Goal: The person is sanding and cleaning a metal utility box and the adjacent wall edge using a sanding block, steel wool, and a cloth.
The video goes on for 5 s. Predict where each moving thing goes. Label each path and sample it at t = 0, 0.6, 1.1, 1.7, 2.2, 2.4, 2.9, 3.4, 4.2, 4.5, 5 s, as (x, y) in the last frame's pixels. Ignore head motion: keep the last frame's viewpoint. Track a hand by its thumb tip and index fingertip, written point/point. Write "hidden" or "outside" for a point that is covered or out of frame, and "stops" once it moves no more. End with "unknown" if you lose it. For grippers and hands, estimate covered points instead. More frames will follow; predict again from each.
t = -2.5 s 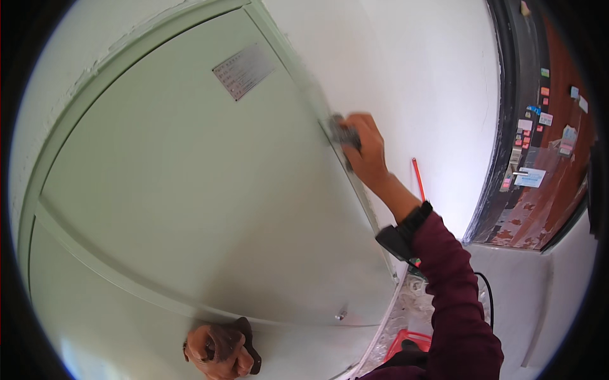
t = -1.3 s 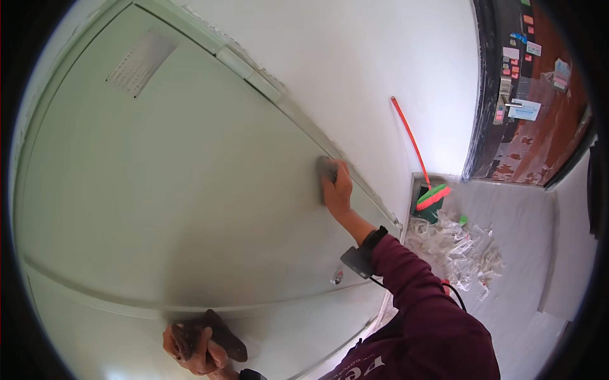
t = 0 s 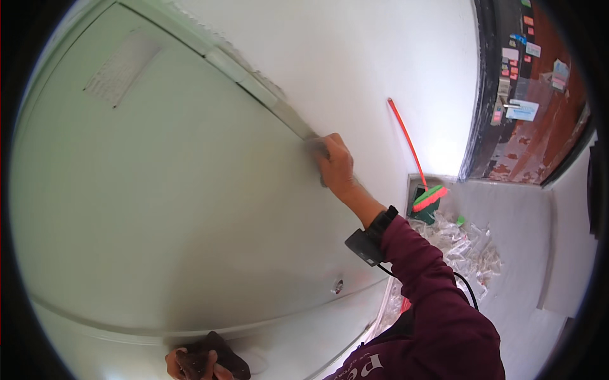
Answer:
gray steel wool: (317, 150) (318, 168) (310, 162) (334, 174) (353, 195) (310, 127) outside (116, 66) (174, 344) (149, 362) outside
dark brown cloth: (215, 357) hidden hidden hidden (222, 345) (232, 341) (242, 338) (239, 321) (263, 367) outside outside
left hand: (207, 354)/(197, 349) (201, 332)/(193, 326) (199, 328)/(193, 321) (220, 362)/(213, 355) (234, 342)/(230, 335) (246, 339)/(239, 331) (255, 337)/(250, 334) (259, 329)/(252, 328) (257, 362)/(251, 357) (249, 379)/(245, 377) outside/(233, 368)
right hand: (305, 145)/(303, 132) (319, 174)/(321, 162) (317, 175)/(321, 165) (333, 180)/(335, 170) (350, 197)/(350, 189) (302, 131)/(299, 119) outside unknown

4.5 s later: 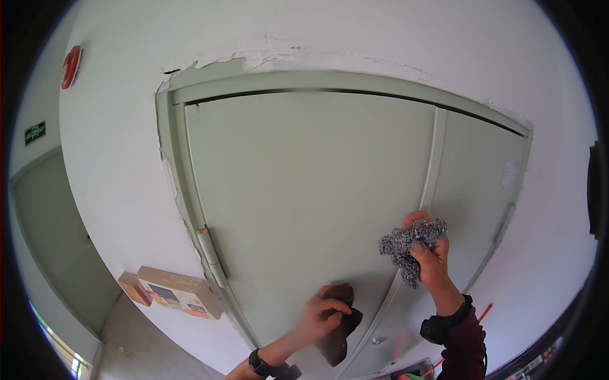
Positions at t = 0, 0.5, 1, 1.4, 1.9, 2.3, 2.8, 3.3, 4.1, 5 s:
gray steel wool: (409, 244) (357, 317) (356, 334) (336, 336) (276, 341) (278, 334) (273, 298) (221, 289) (211, 262) (206, 253)
dark brown cloth: (339, 321) (348, 331) (337, 350) (320, 319) (270, 364) (260, 323) (262, 343) (260, 343) (268, 344) (272, 346)
left hand: (339, 314)/(349, 311) (363, 335)/(360, 299) (353, 338)/(348, 310) (331, 341)/(324, 316) (267, 338)/(272, 320) (269, 336)/(267, 317) (270, 345)/(269, 340) (268, 348)/(267, 344) (273, 346)/(275, 346) (274, 347)/(280, 346)
right hand: (407, 246)/(404, 230) (357, 316)/(359, 301) (360, 334)/(345, 327) (333, 329)/(325, 322) (298, 328)/(286, 302) (280, 340)/(276, 316) (273, 302)/(269, 287) (235, 266)/(213, 265) (224, 256)/(211, 255) (221, 251)/(205, 250)

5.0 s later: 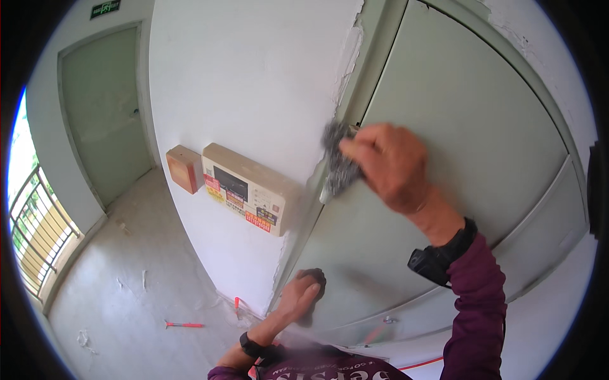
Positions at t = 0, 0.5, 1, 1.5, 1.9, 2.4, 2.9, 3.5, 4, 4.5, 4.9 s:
gray steel wool: (339, 157) (338, 185) (353, 128) (378, 76) (478, 63) (547, 173) (506, 238) (502, 275) (499, 266) (520, 281) (495, 283)
dark brown cloth: (312, 285) (312, 288) (302, 294) (315, 296) (313, 305) (317, 248) (408, 122) (424, 51) (451, 50) (503, 170) (354, 173)
left hand: (317, 287)/(318, 287) (320, 288)/(314, 292) (305, 290)/(309, 289) (317, 297)/(318, 298) (317, 301)/(319, 303) (305, 255)/(314, 244) (390, 132)/(413, 115) (419, 52)/(429, 43) (447, 45)/(461, 42) (492, 189)/(501, 185) (343, 184)/(355, 180)
right hand: (355, 162)/(344, 154) (350, 167)/(341, 160) (385, 134)/(374, 123) (401, 72)/(396, 58) (489, 85)/(492, 66) (545, 171)/(555, 153) (501, 226)/(516, 218) (494, 262)/(513, 258) (492, 258)/(508, 250) (514, 281)/(526, 269) (491, 283)/(501, 273)

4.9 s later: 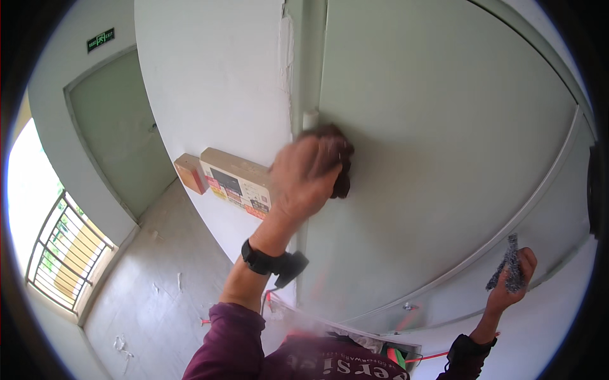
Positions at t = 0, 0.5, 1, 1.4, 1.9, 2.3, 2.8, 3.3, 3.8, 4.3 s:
gray steel wool: (510, 267) (488, 269) (489, 288) (484, 290) (476, 300) (477, 309) (448, 288) (437, 296) (447, 341) (426, 363)
dark brown cloth: (332, 157) (324, 168) (312, 123) (292, 232) (316, 145) (302, 199) (317, 153) (330, 162) (575, 132) hidden
left hand: (324, 169)/(333, 164) (322, 187)/(330, 177) (308, 154)/(317, 139) (294, 250)/(292, 247) (309, 170)/(326, 150) (295, 221)/(296, 215) (301, 185)/(317, 170) (330, 175)/(332, 156) (567, 147)/(581, 149) unknown
right hand: (505, 267)/(517, 255) (480, 272)/(492, 259) (485, 289)/(495, 279) (481, 292)/(489, 284) (474, 301)/(483, 294) (474, 311)/(482, 305) (444, 288)/(452, 280) (429, 299)/(443, 289) (441, 341)/(453, 337) (428, 359)/(427, 363)

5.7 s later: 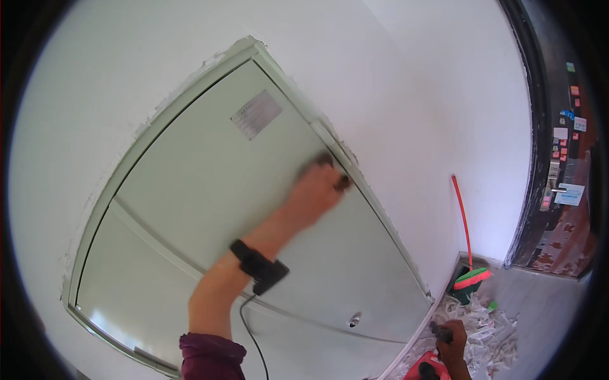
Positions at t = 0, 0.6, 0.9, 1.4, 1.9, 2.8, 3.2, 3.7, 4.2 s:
gray steel wool: (442, 332) (420, 332) (419, 330) (450, 332) (403, 323) (398, 291) (408, 294) (377, 321) (436, 295)
dark brown cloth: (329, 171) (352, 201) (326, 120) (359, 170) (366, 225) (374, 280) (374, 301) (350, 300) (379, 311)
left hand: (334, 193)/(342, 183) (353, 222)/(354, 220) (331, 143)/(339, 137) (362, 189)/(366, 185) (361, 225)/(370, 223) (363, 293)/(372, 286) (356, 298)/(368, 293) (333, 294)/(347, 284) (327, 311)/(338, 310)
right hand: (439, 341)/(443, 330) (417, 338)/(421, 326) (419, 337)/(421, 326) (447, 338)/(452, 328) (403, 328)/(405, 316) (400, 290)/(390, 279) (412, 289)/(392, 281) (379, 323)/(370, 301) (442, 282)/(422, 276)

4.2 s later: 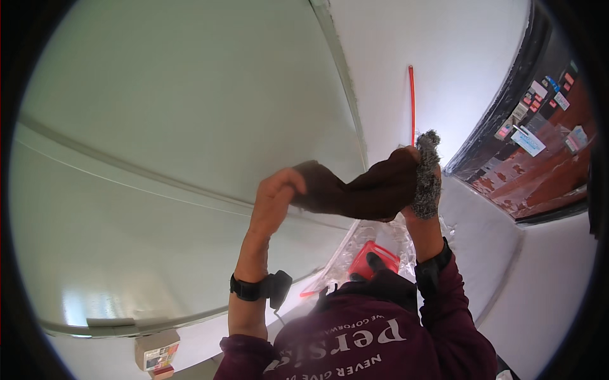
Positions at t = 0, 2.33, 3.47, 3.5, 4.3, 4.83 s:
gray steel wool: (427, 176) (320, 156) (270, 182) (267, 180) (273, 223) (198, 280)
dark brown cloth: (356, 190) (349, 205) (307, 231) (306, 229) (335, 140) outside
left hand: (283, 193)/(298, 190) (321, 198)/(343, 170) (269, 192)/(268, 175) (263, 190)/(264, 174) (271, 233)/(262, 209) (197, 279)/(202, 275)
right hand: (434, 161)/(410, 150) (321, 174)/(313, 169) (295, 195)/(283, 164) (299, 193)/(290, 163) (350, 147)/(335, 128) (185, 2)/outside

